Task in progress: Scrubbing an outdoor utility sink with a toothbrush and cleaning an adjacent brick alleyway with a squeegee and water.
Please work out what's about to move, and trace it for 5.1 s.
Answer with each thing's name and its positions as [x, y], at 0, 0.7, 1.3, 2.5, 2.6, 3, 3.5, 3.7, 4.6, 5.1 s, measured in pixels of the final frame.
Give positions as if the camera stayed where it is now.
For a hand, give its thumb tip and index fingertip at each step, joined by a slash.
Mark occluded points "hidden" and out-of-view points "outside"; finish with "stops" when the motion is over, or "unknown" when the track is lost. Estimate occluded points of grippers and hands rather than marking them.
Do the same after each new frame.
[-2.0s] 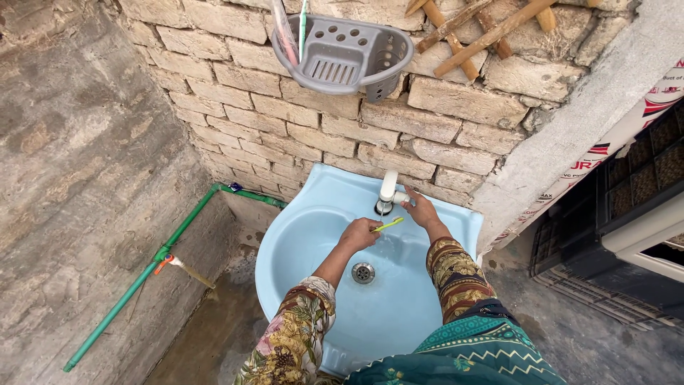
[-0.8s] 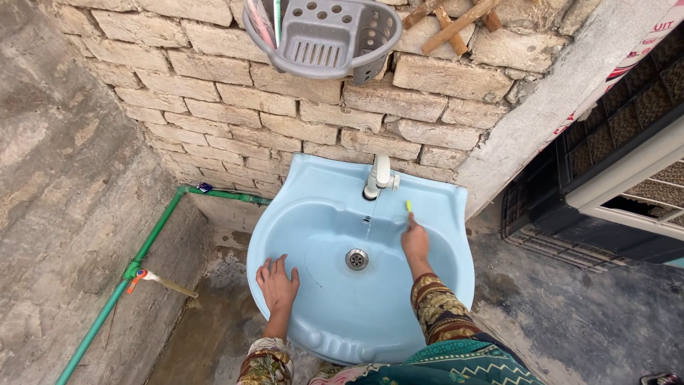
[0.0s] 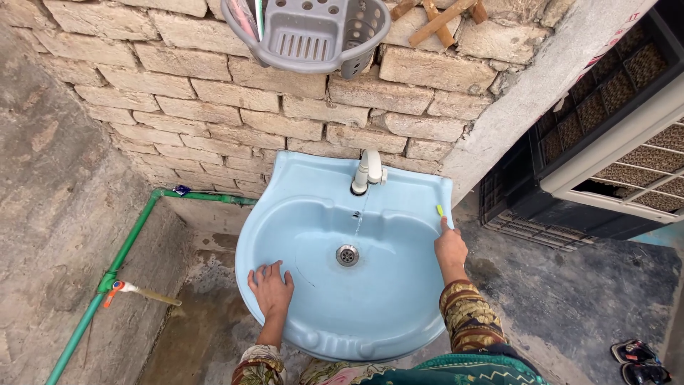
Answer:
lime green toothbrush: [441, 218] [448, 228] [410, 210] [268, 242] [269, 242] [283, 223] [318, 186] [326, 179] [338, 181] [346, 193]
right hand: [444, 233]/[443, 217] [452, 244]/[448, 227] [414, 223]/[409, 209] [287, 246]/[269, 236] [290, 245]/[269, 237] [299, 234]/[282, 223] [330, 201]/[319, 183] [335, 195]/[328, 176] [345, 198]/[341, 178] [354, 209]/[347, 190]

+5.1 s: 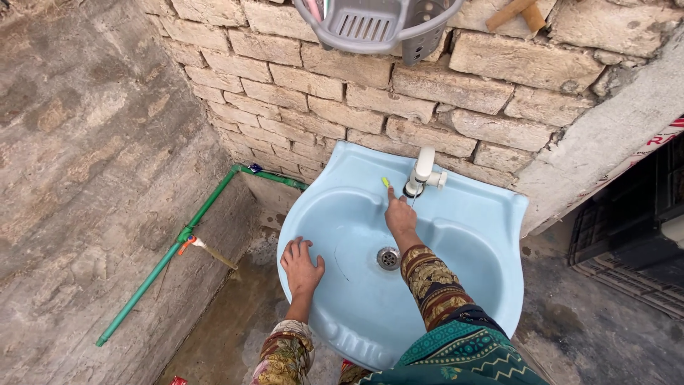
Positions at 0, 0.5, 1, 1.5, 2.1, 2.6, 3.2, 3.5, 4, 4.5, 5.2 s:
lime green toothbrush: [389, 189] [399, 197] [438, 221] [386, 203] [491, 217] [429, 214] [430, 224] [406, 220] [417, 212] [450, 195] [389, 219]
right hand: [395, 207]/[391, 187] [408, 217]/[401, 198] [440, 239]/[438, 221] [392, 217]/[387, 202] [490, 233]/[488, 218] [438, 230]/[435, 213] [434, 240]/[430, 224] [403, 216]/[396, 217] [404, 208]/[402, 210] [434, 177]/[442, 174] [406, 195]/[403, 196]

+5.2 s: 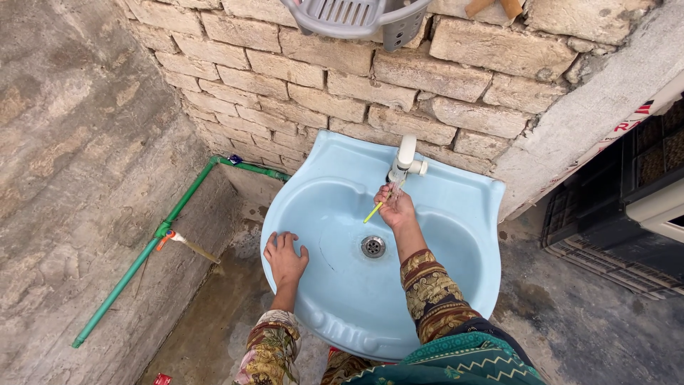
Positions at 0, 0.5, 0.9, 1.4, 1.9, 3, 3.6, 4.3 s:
lime green toothbrush: [377, 207] [373, 189] [377, 214] [372, 217] [401, 219] [346, 183] [367, 192] [313, 193]
left hand: [301, 248]/[295, 239] [301, 248]/[294, 239] [301, 248]/[294, 240] [309, 248]/[303, 237] [405, 185]/[410, 186] [347, 163]/[342, 147] [375, 188]/[378, 168] [318, 178]/[318, 166]
right hand: [393, 184]/[391, 185] [395, 180]/[380, 174] [391, 201]/[389, 202] [379, 190]/[374, 189] [403, 192]/[395, 193] [399, 182]/[392, 175] [414, 190]/[409, 179] [410, 179]/[406, 182]

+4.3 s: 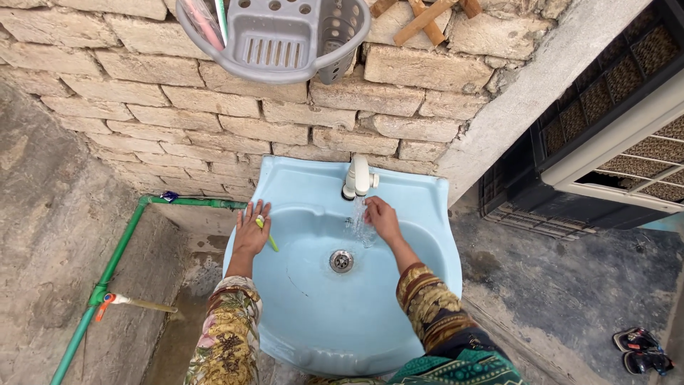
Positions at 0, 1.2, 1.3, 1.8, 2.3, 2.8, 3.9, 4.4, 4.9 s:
lime green toothbrush: [267, 234] [295, 310] [281, 302] [253, 306] [240, 312] [222, 329] [342, 240] [351, 232] [343, 234]
left hand: [270, 217]/[267, 202] [294, 294]/[298, 284] [271, 287]/[281, 275] [233, 295]/[247, 277] [217, 304]/[231, 283] [192, 326]/[208, 301] [350, 216]/[341, 207] [360, 197]/[363, 201] [352, 211]/[353, 206]
right hand: [368, 202]/[364, 205] [340, 205]/[338, 208] [340, 195]/[339, 199] [383, 284]/[379, 291] [371, 356]/[360, 326] [258, 284]/[269, 287] [352, 201]/[344, 203] [362, 190]/[353, 190] [350, 194]/[343, 192]

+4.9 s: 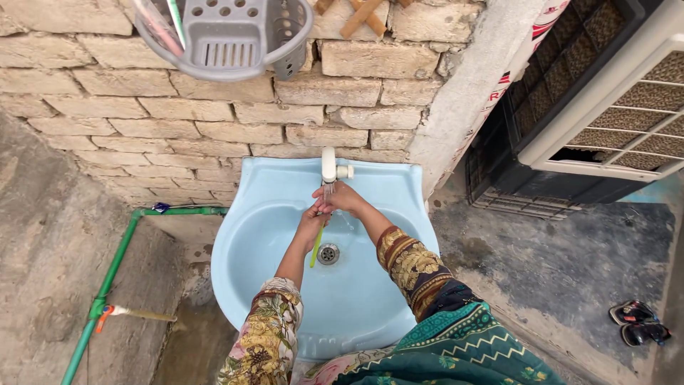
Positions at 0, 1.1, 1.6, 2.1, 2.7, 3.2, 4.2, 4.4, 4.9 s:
lime green toothbrush: [318, 237] [326, 240] [363, 302] [374, 280] stops
left hand: [328, 214]/[328, 209] [269, 288]/[267, 277] [270, 290]/[267, 281] stops
right hand: [321, 198]/[315, 197] [332, 242]/[324, 237] [371, 301]/[360, 302] [351, 206]/[353, 190] [339, 179]/[343, 164] [340, 177]/[347, 163] [341, 186]/[345, 158] [341, 184]/[341, 164] [339, 180]/[342, 160]

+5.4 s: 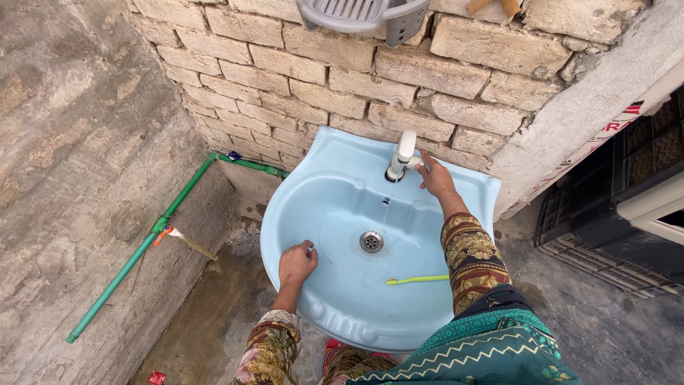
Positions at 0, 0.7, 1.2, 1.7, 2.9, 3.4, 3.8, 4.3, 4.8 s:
lime green toothbrush: [419, 279] [419, 279] [417, 279] [417, 279] [417, 279] [417, 279] [411, 275] [429, 255] [379, 289]
right hand: [416, 166]/[422, 149] [418, 173]/[431, 152] [426, 277]/[423, 270] [415, 177]/[427, 153] [411, 161]/[415, 151] [417, 225]/[418, 224] [428, 277]/[416, 275] [443, 265]/[432, 254] [393, 293]/[383, 287]

